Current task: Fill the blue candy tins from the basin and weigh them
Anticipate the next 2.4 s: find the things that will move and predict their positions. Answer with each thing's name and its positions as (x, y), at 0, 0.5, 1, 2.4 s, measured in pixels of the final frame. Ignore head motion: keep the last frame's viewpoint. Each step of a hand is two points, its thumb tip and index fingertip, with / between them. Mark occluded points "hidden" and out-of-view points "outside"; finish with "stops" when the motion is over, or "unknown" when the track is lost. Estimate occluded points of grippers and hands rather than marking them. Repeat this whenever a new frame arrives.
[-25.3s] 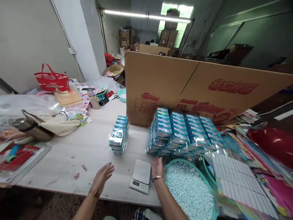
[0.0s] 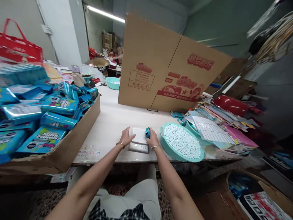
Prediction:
blue candy tin: (147, 133) (148, 132) (133, 136) (113, 130)
left hand: (136, 134)/(131, 127) (131, 141)/(126, 135) (138, 138)/(136, 129) (164, 123)/(161, 125)
right hand: (149, 139)/(150, 128) (151, 139)/(149, 130) (138, 142)/(139, 132) (200, 149)/(196, 148)

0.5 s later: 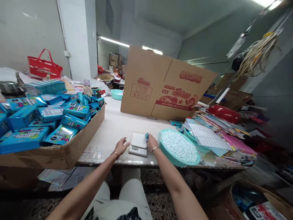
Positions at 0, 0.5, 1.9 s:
blue candy tin: (147, 137) (133, 138) (116, 133)
left hand: (131, 143)/(127, 138) (136, 137)/(135, 131) (161, 129)/(158, 131)
right hand: (149, 143)/(148, 135) (136, 140)/(137, 133) (196, 153)/(193, 153)

